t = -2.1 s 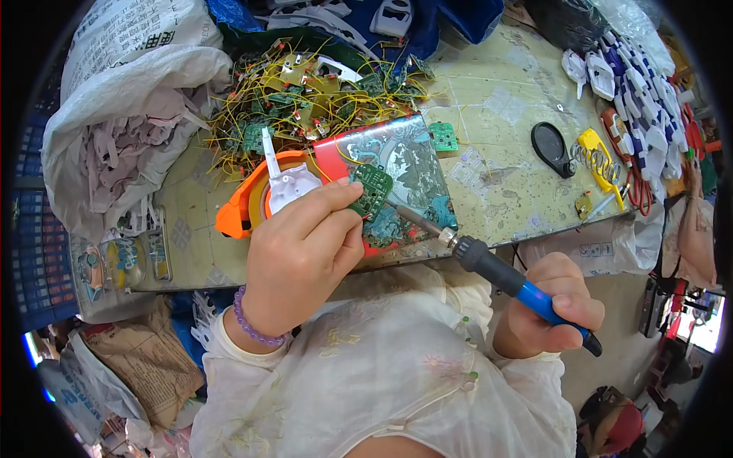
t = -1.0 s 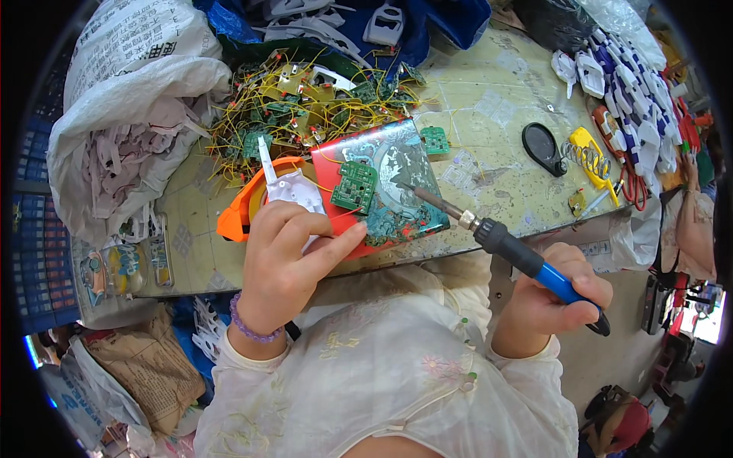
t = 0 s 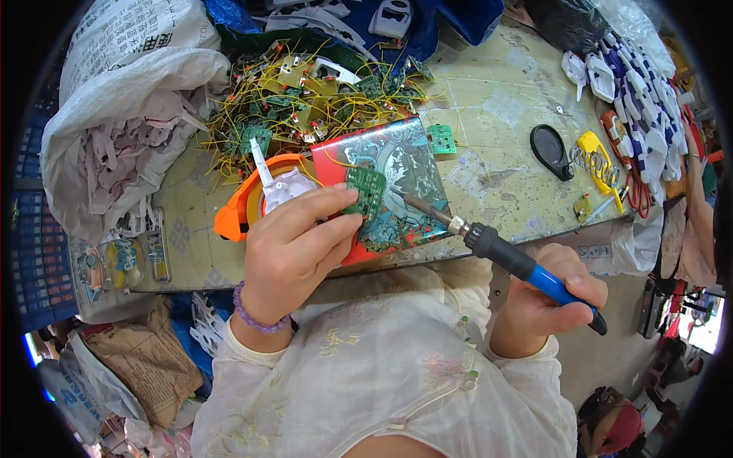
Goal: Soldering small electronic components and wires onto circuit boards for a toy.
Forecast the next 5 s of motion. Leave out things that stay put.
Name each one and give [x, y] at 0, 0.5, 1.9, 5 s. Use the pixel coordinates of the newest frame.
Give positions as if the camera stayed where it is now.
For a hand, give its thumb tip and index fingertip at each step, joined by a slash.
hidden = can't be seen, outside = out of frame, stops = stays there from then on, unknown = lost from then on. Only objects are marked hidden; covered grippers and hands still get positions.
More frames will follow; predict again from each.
blue and black soldering iron: [497, 248] [441, 173] [374, 178] [444, 322]
green circuit board with yellow wires: [364, 192] [374, 225] [356, 219] [368, 218]
left hand: [345, 233]/[351, 218] [341, 266]/[349, 251] [338, 253]/[335, 244] [342, 248]/[339, 245]
right hand: [578, 328]/[567, 276] [476, 268]/[503, 229] [371, 275]/[375, 234] [524, 404]/[502, 355]

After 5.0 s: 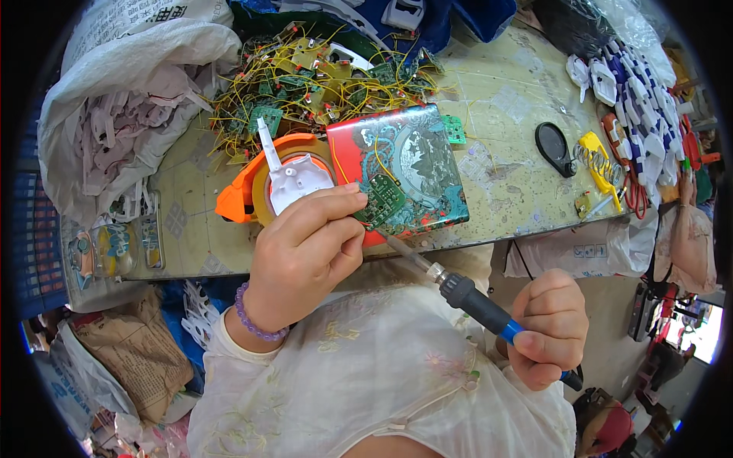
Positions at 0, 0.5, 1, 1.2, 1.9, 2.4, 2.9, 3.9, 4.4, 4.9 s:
blue and black soldering iron: [472, 301] [660, 232] [621, 178] [615, 176] stops
green circuit board with yellow wires: [381, 202] [377, 202] [374, 201] [379, 201] [386, 205] [391, 205] [325, 190] [296, 227] [291, 217] [295, 211]
white walkie-talkie front shell with speaker: hidden hidden hidden hidden [403, 13] [444, 55] [470, 130] [411, 190] stops
white walkie-talkie front shell with speaker: [404, 10] [404, 10] [404, 10] [404, 10] [406, 5] [455, 49] [453, 78] stops
left hand: [352, 231]/[352, 228] [349, 232]/[350, 229] [345, 230]/[346, 227] [355, 231]/[353, 227] [365, 238]/[361, 228] [396, 223]/[392, 177] [343, 211]/[323, 155] [293, 250]/[287, 204] [298, 237]/[284, 198] [324, 213]/[322, 159]
right hand: [542, 388]/[518, 340] [688, 271]/[683, 269] [645, 179]/[632, 181] [607, 191]/[612, 195] [398, 28]/[401, 2] [454, 91]/[454, 43] [501, 191]/[508, 109] [368, 184]/[329, 164] [374, 201]/[360, 183] [353, 210]/[329, 198]

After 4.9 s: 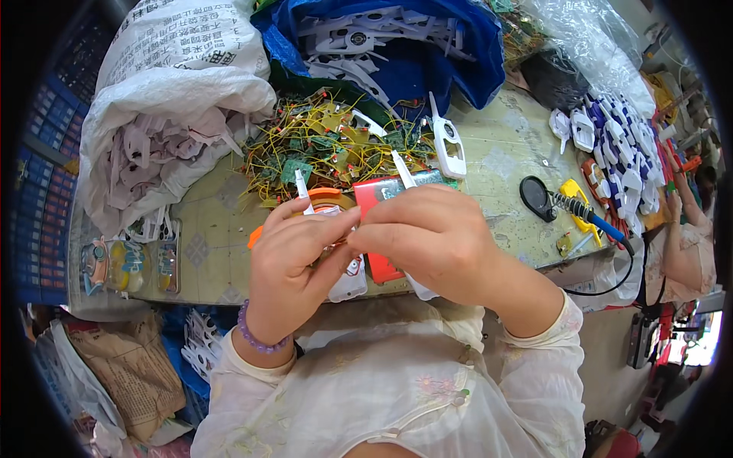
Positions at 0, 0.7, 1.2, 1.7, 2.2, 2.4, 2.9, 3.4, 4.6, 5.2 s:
blue and black soldering iron: [586, 214] [586, 214] [586, 214] [586, 212] [595, 281] [524, 305] [483, 291] [479, 288] [503, 282] [473, 244]
green circuit board with yellow wires: [334, 247] [350, 263] [360, 273] hidden hidden hidden hidden hidden hidden hidden
white walkie-talkie front shell with speaker: [410, 195] [410, 195] [410, 195] [410, 195] [410, 195] [410, 195] [410, 195] [410, 195] [410, 195] [419, 236]
left hand: [353, 251]/[356, 209] [388, 266]/[393, 251] [374, 269]/[377, 261] [375, 241]/[375, 235] [388, 232]/[384, 230] [386, 231]/[383, 231] [387, 229]/[385, 229] [383, 230]/[386, 229] [386, 233]/[384, 231] [387, 262]/[390, 253]
right hand: [379, 248]/[365, 238] [408, 269]/[405, 248] [423, 275]/[438, 252] [602, 217]/[609, 216] [629, 318]/[621, 312] [565, 360]/[563, 328] [509, 354]/[514, 321] [496, 342]/[505, 319] [533, 354]/[537, 315] [490, 313]/[502, 276]

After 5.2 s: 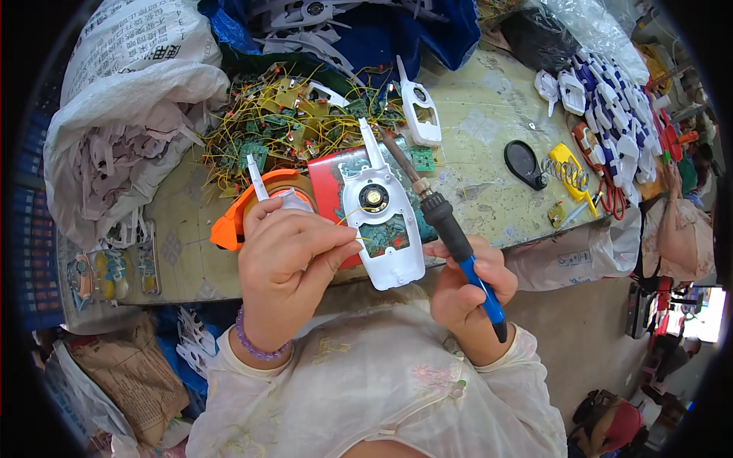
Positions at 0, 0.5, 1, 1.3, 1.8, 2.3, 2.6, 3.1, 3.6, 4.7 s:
blue and black soldering iron: [444, 224] [516, 224] [498, 245] [489, 251] [477, 254] [471, 255] [468, 253] [465, 256] [462, 254] [637, 225]
left hand: [349, 248]/[349, 238] [351, 233]/[348, 229] [356, 221]/[357, 222] [355, 222]/[355, 226] [357, 224]/[356, 227] [356, 225]/[357, 227] [357, 225]/[356, 226] [360, 225]/[357, 226] [361, 223]/[357, 224] [352, 222]/[352, 223]
right hand: [469, 302]/[484, 258] [538, 305]/[550, 255] [529, 322]/[535, 275] [534, 321]/[532, 281] [520, 314]/[518, 281] [513, 314]/[512, 285] [512, 315]/[513, 285] [511, 316]/[504, 291] [506, 312]/[505, 289] [669, 258]/[657, 251]

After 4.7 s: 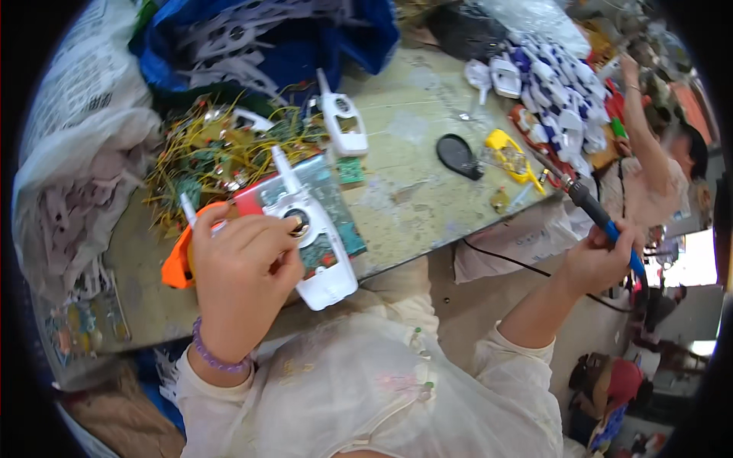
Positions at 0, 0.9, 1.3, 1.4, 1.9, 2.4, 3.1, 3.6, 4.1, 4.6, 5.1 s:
blue and black soldering iron: [586, 203] [516, 165] stops
green circuit board with yellow wires: hidden [257, 285] [261, 289] [255, 287] [220, 237] hidden hidden hidden hidden hidden hidden
white walkie-talkie back shell: [195, 220] [195, 220] [195, 220] [195, 220] [195, 220] [195, 220] [202, 282] [142, 392] hidden hidden hidden
white walkie-talkie front shell with speaker: [309, 240] [309, 240] [304, 239] [290, 232] [222, 233] [225, 237] [231, 277] [141, 383] hidden hidden hidden
left hand: [285, 246]/[284, 247] [240, 266]/[226, 250] [246, 296]/[245, 280] [235, 294]/[235, 283] [209, 267]/[209, 247] [180, 233]/[180, 229] [175, 233]/[183, 219] [98, 360]/[100, 351] [162, 383]/[161, 383] [124, 373]/[120, 386] [71, 210]/[76, 206]
right hand: [628, 229]/[614, 223] [471, 227]/[472, 216] [338, 303]/[328, 272] [334, 299]/[319, 269] [269, 262]/[245, 242] [265, 306]/[242, 286] [262, 333]/[230, 321] [296, 347]/[277, 349] [305, 330]/[283, 328] [311, 322]/[289, 320] [322, 327]/[301, 327]

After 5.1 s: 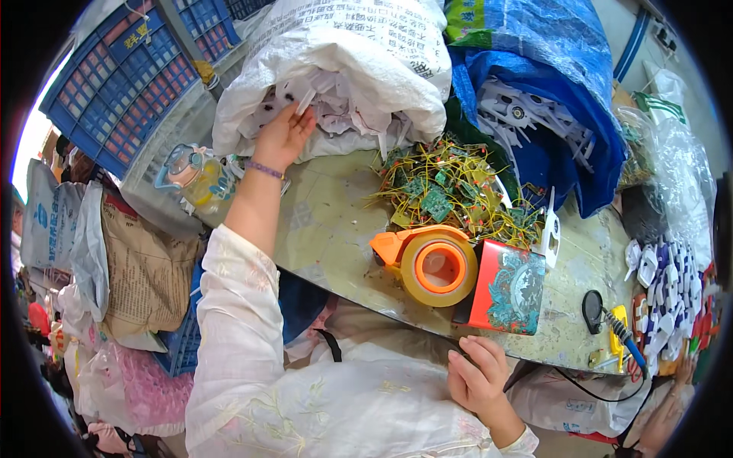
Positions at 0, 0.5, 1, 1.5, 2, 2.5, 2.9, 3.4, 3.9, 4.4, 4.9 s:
white walkie-talkie back shell: [312, 94] [374, 203] [445, 258] [453, 266] stops
green circuit board with yellow wires: hidden hidden hidden hidden [421, 186] [397, 184] [388, 166] [441, 144] [426, 133] [444, 135] [528, 206]
left hand: [296, 104]/[303, 106] [365, 230]/[362, 214] [424, 306]/[447, 291] [418, 189]/[408, 182] [408, 165]/[410, 169] [363, 128]/[371, 132] [364, 115]/[370, 111] [420, 78]/[432, 80] [402, 70]/[419, 72] [428, 72]/[444, 77] [527, 196]/[532, 192]
right hand: [454, 363]/[452, 354] [449, 342]/[466, 318] [443, 344]/[461, 314] [497, 315]/[504, 306] [498, 316]/[504, 309] [502, 316]/[509, 310] [511, 309]/[518, 301] [464, 215]/[477, 173] [460, 174]/[458, 171] [469, 197]/[481, 161] [548, 200]/[535, 187]

